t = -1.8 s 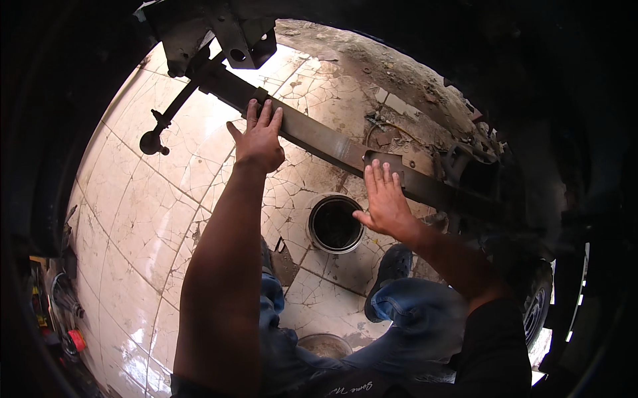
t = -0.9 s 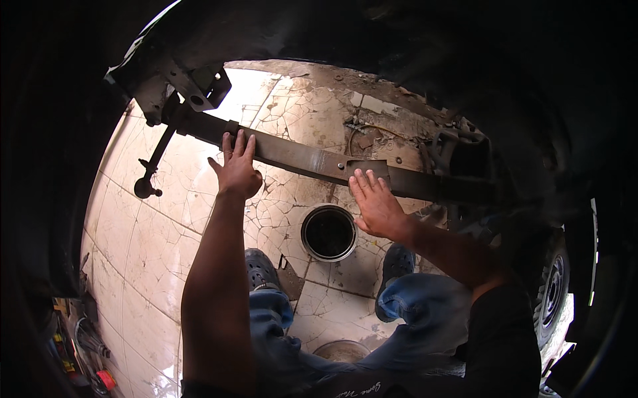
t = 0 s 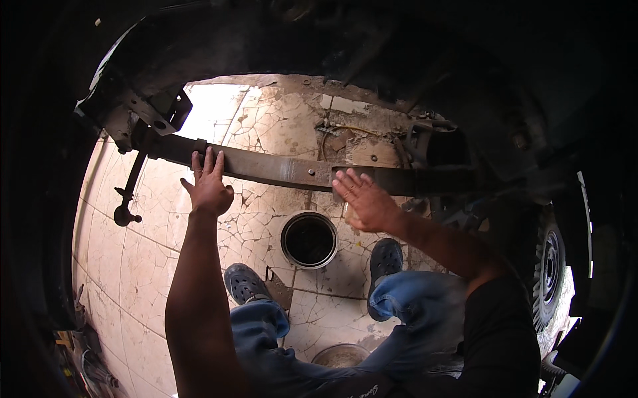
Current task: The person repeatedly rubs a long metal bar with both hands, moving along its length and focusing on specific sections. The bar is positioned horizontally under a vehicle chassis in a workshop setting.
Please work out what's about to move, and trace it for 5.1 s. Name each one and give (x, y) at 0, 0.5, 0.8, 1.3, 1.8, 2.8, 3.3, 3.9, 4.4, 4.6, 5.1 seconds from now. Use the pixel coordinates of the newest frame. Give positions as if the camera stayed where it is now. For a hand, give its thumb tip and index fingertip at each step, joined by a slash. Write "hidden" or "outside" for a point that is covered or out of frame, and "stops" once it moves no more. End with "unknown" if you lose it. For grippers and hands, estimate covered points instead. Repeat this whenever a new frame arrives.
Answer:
dark sandpaper piece: (352, 182) (384, 183) (386, 178) (372, 181) (364, 181) (349, 174) (362, 172) (309, 178) (307, 178) (336, 185) (339, 185)
right hand: (353, 214)/(343, 175) (385, 214)/(378, 174) (384, 211)/(376, 173) (378, 211)/(365, 174) (370, 207)/(357, 173) (344, 206)/(333, 167) (348, 174)/(347, 162) (320, 203)/(302, 179) (318, 206)/(300, 179) (343, 209)/(326, 185) (346, 209)/(328, 183)

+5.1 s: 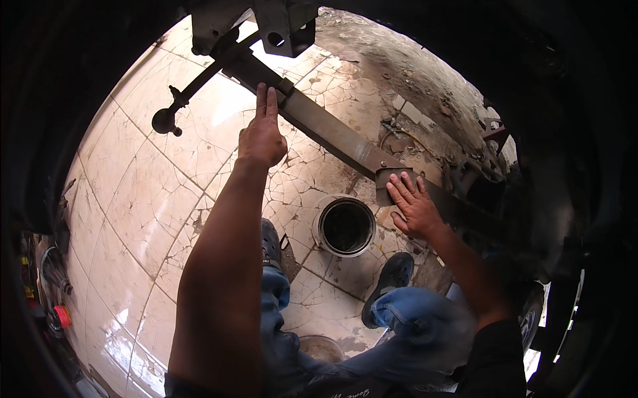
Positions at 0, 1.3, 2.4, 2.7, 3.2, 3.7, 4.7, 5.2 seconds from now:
dark sandpaper piece: (395, 186) (366, 168) (372, 173) (381, 178) (393, 183) (384, 181) (373, 176) (373, 176)
right hand: (391, 211)/(386, 180) (366, 198)/(360, 166) (375, 203)/(370, 173) (377, 205)/(374, 175) (380, 207)/(383, 173) (374, 203)/(374, 167) (365, 206)/(372, 162) (366, 204)/(370, 163)

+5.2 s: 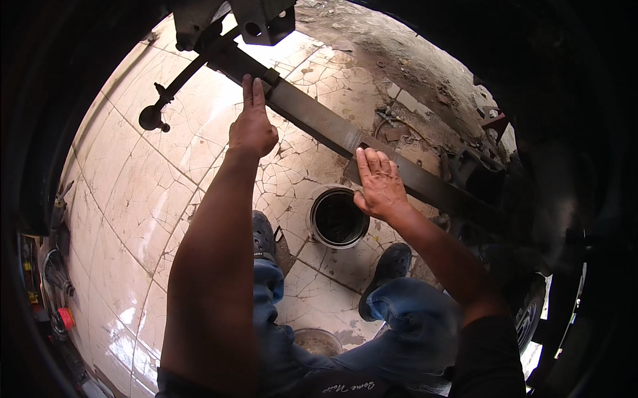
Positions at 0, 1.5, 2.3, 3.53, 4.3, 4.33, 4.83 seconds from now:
dark sandpaper piece: (366, 165) (381, 177) (377, 171) (376, 168) (390, 185) (390, 185) (387, 179)
right hand: (360, 194)/(363, 152) (378, 203)/(375, 165) (374, 200)/(368, 161) (370, 199)/(355, 169) (385, 211)/(370, 183) (387, 211)/(372, 184) (384, 207)/(372, 175)

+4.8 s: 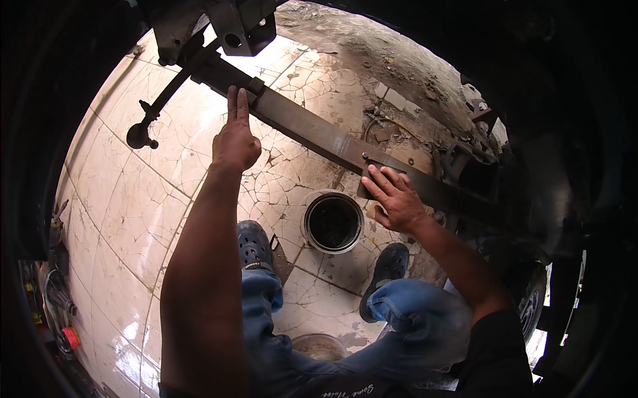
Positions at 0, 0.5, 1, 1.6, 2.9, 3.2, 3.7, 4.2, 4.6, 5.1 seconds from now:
dark sandpaper piece: (379, 180) (380, 181) (392, 173) (383, 172) (377, 173) (360, 163) stops
right hand: (378, 208)/(363, 177) (379, 206)/(363, 178) (384, 200)/(384, 163) (364, 204)/(372, 164) (374, 206)/(363, 170) (357, 198)/(346, 162) stops

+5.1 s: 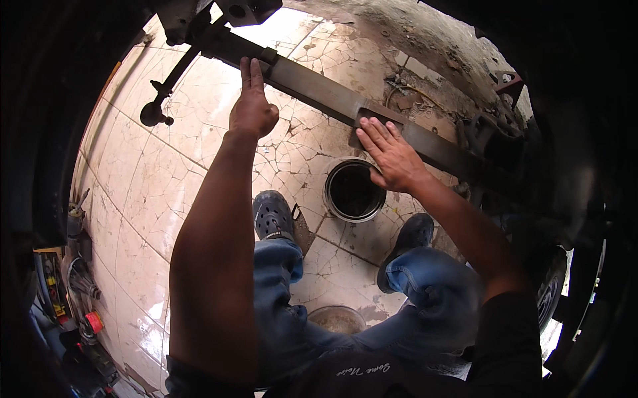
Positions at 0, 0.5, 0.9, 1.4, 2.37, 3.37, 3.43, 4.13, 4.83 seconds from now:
dark sandpaper piece: (376, 131) (386, 137) (409, 147) (407, 146) (402, 145) (385, 141) (383, 139) (370, 121) (387, 116)
left hand: (266, 106)/(250, 59) (265, 107)/(247, 61) (262, 108)/(251, 59) (262, 109)/(249, 61) (265, 109)/(249, 61) (282, 85)/(251, 65) stops
right hand: (373, 169)/(361, 129) (384, 174)/(371, 136) (406, 180)/(396, 144) (399, 178)/(390, 141) (398, 177)/(384, 141) (385, 175)/(371, 140) (378, 171)/(363, 135) (358, 155)/(362, 108) (368, 150)/(371, 105)

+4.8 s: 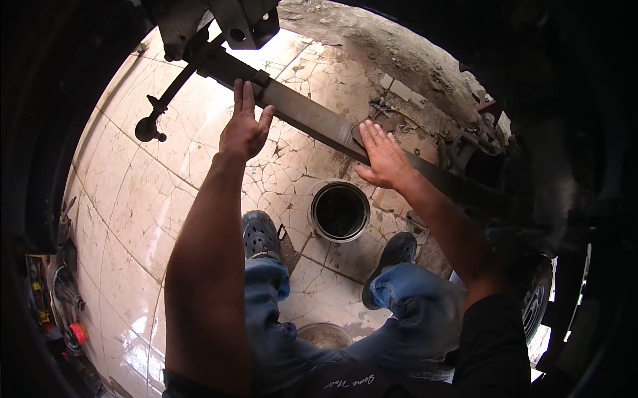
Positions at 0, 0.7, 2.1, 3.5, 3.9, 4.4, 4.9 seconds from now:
dark sandpaper piece: (373, 140) (368, 140) (366, 143) (370, 161) (356, 154) (361, 153) (364, 157)
right hand: (354, 173)/(358, 129) (351, 163)/(358, 127) (353, 168)/(356, 133) (355, 193)/(357, 156) (347, 188)/(344, 153) (350, 188)/(348, 152) (356, 189)/(351, 155)

